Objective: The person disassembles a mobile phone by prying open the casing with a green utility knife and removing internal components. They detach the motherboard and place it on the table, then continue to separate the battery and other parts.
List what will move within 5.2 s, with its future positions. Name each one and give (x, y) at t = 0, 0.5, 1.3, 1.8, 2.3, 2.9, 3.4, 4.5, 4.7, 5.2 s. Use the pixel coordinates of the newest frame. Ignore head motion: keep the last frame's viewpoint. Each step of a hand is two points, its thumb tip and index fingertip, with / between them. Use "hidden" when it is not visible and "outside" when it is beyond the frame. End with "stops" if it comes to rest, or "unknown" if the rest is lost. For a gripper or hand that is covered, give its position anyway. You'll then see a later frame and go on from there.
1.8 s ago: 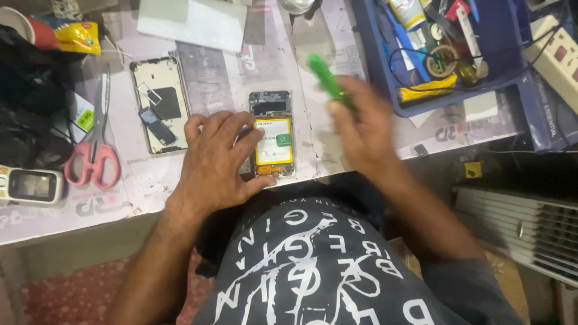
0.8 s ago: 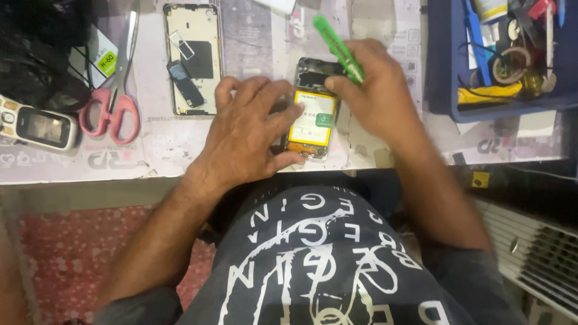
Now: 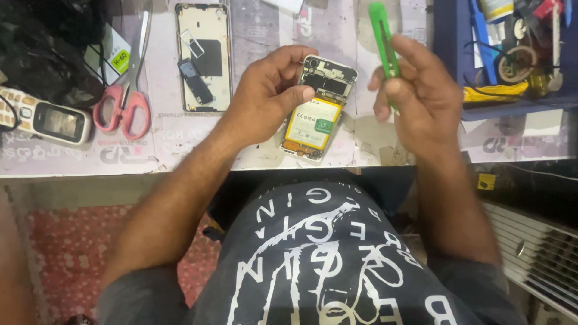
green utility knife: (387, 52) (383, 77) (384, 63) (386, 71) (448, 96) (441, 71) (445, 81) (429, 77) (427, 62) (412, 48)
opened smartphone with yellow-edged battery: (319, 108) (316, 111) (318, 109) (318, 110) (319, 111) (314, 116) (315, 121) stops
black and silver motherboard cover strip: (331, 70) (327, 74) (329, 72) (328, 71) (329, 73) (328, 82) (332, 92) (327, 86) stops
left hand: (308, 92)/(315, 58) (309, 95)/(314, 71) (309, 92)/(321, 69) (309, 88)/(323, 67) (308, 87)/(322, 73) (316, 94)/(326, 79) (318, 105)/(326, 88) (316, 101)/(323, 85) stops
right hand: (387, 82)/(394, 43) (396, 88)/(387, 75) (392, 77)/(377, 70) (399, 81)/(393, 38) (435, 92)/(428, 65) (391, 79)/(401, 58) (380, 91)/(391, 75) (369, 82)/(379, 68) (369, 75)/(376, 68) (372, 65)/(373, 52)

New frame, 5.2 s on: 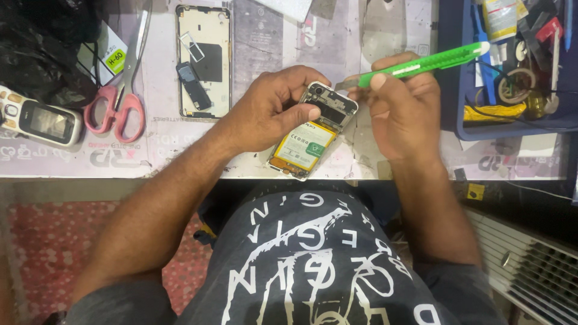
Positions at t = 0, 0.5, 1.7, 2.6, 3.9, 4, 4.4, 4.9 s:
green utility knife: (422, 65) (415, 68) (441, 93) (474, 99) (470, 113) (469, 117) (360, 78) (360, 56)
opened smartphone with yellow-edged battery: (312, 132) (315, 133) (316, 136) (315, 132) (313, 127) (313, 127) (307, 117) (309, 116)
small yellow-green screwdriver: (395, 75) (395, 75) (395, 75) (395, 75) (395, 75) (395, 75) (406, 86) (420, 100)
black and silver motherboard cover strip: (332, 98) (335, 100) (338, 106) (332, 100) (331, 95) (331, 95) (320, 79) (323, 78)
left hand: (320, 111)/(327, 95) (322, 113)/(331, 95) (323, 121)/(335, 102) (317, 112)/(328, 96) (319, 111)/(329, 92) (319, 111)/(329, 92) (304, 95)/(313, 64) (307, 94)/(318, 62)
right hand: (380, 79)/(381, 66) (380, 82)/(379, 70) (391, 97)/(401, 84) (410, 106)/(421, 92) (391, 104)/(418, 91) (395, 109)/(418, 94) (357, 117)/(379, 65) (389, 103)/(383, 79)

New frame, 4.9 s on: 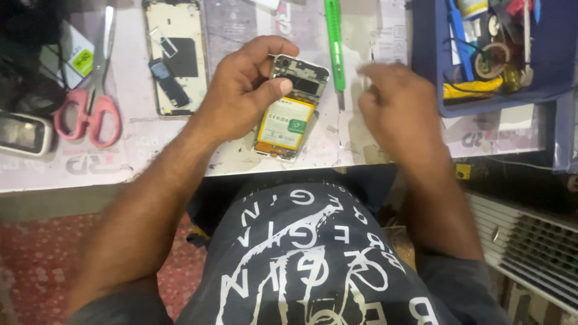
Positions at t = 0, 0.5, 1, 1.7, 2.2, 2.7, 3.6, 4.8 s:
small yellow-green screwdriver: (397, 84) (412, 96) (377, 64) (362, 63) (359, 62) (337, 67) (345, 68) (341, 65)
left hand: (287, 86)/(295, 53) (294, 91)/(303, 58) (295, 85)/(294, 52) (298, 92)/(288, 70) (297, 92)/(289, 66) stops
right hand: (370, 89)/(362, 66) (374, 99)/(381, 84) (354, 75)/(427, 36) (344, 71)/(390, 44) (341, 69)/(381, 42) (334, 68)/(347, 54) (339, 71)/(352, 52) (339, 71)/(347, 56)

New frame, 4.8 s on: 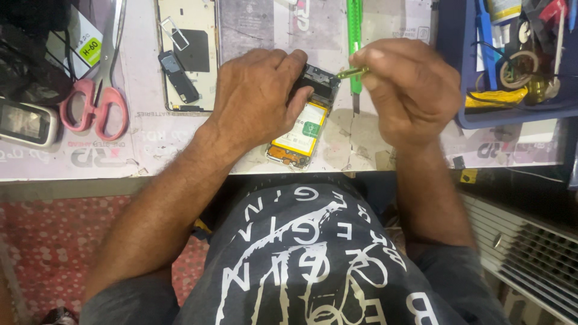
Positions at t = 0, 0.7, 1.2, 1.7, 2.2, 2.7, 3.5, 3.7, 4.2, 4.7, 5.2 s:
small yellow-green screwdriver: (361, 70) (359, 76) (358, 77) (358, 76) (361, 76) (363, 70) (370, 67) (373, 75) (350, 77) (354, 74) (354, 80)
left hand: (307, 91)/(300, 63) (308, 91)/(299, 61) (308, 91)/(300, 60) (308, 92)/(299, 62) (308, 91)/(299, 61) (307, 90)/(299, 60) (307, 91)/(299, 63) (308, 91)/(300, 63) (306, 92)/(296, 47) (309, 92)/(301, 50) (308, 91)/(299, 54)
right hand: (357, 74)/(368, 61) (353, 74)/(366, 61) (352, 76)/(362, 62) (354, 77)/(366, 62) (358, 77)/(368, 61) (378, 67)/(377, 53) (377, 60)/(390, 46) (381, 73)/(402, 56) (334, 90)/(337, 49) (339, 82)/(336, 45) (337, 83)/(340, 50)

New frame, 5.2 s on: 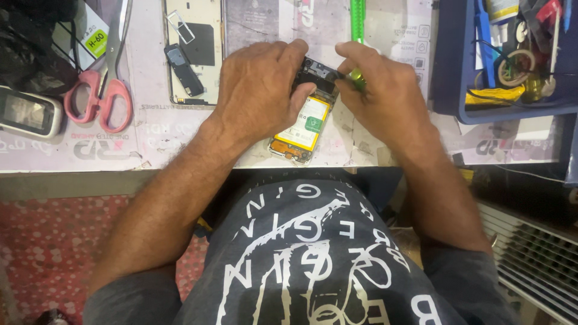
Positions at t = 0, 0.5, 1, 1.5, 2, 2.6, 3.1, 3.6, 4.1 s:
small yellow-green screwdriver: (357, 78) (362, 78) (366, 80) (356, 116) (393, 93) (405, 88) (437, 78) (446, 79) (444, 87)
black and silver motherboard cover strip: (320, 69) (321, 66) (324, 60) (321, 65) (327, 67) (321, 66) (307, 54) (280, 36) (281, 37)
left hand: (311, 88)/(303, 51) (313, 90)/(302, 52) (313, 89)/(303, 50) (307, 55)/(307, 51) (303, 64)/(303, 55) (299, 63)/(298, 50) (285, 55)/(280, 38) (258, 42)/(248, 29) (259, 44)/(249, 35)
right hand: (339, 81)/(343, 47) (344, 77)/(349, 51) (350, 66)/(355, 54) (346, 76)/(347, 78) (334, 84)/(365, 51) (362, 67)/(374, 55) (405, 53)/(401, 51) (418, 52)/(407, 48) (421, 56)/(407, 54)

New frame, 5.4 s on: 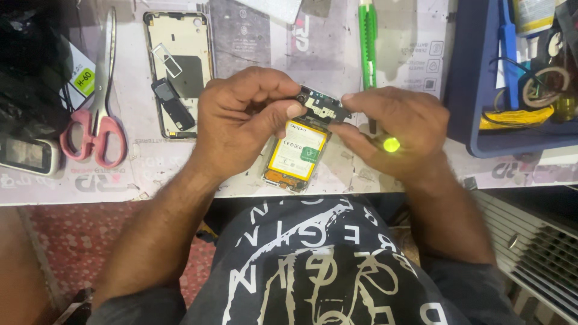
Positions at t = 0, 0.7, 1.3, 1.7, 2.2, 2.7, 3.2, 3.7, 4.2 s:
green utility knife: (368, 57) (368, 57) (368, 57) (368, 57) (368, 57) (368, 57) (368, 57) (361, 41) (373, 29)
small yellow-green screwdriver: (389, 144) (397, 144) (396, 142) (401, 135) (399, 123) (393, 106) (421, 82) (383, 80) (357, 111)
black and silver motherboard cover strip: (323, 107) (322, 105) (323, 101) (329, 97) (330, 84) (248, 59) (171, 54) stops
left hand: (295, 108)/(296, 90) (294, 105)/(295, 87) (300, 108)/(297, 76) (298, 102)/(293, 57) (299, 96)/(299, 63) (236, 66)/(229, 50) (163, 68)/(147, 35) (283, 142)/(275, 116) (281, 181)/(277, 131)
right hand: (332, 126)/(351, 100) (337, 120)/(355, 102) (341, 112)/(357, 99) (346, 108)/(361, 94) (348, 100)/(362, 87) (340, 85)/(356, 74) (382, 58)/(396, 42) (364, 77)/(372, 59) (334, 97)/(335, 89)

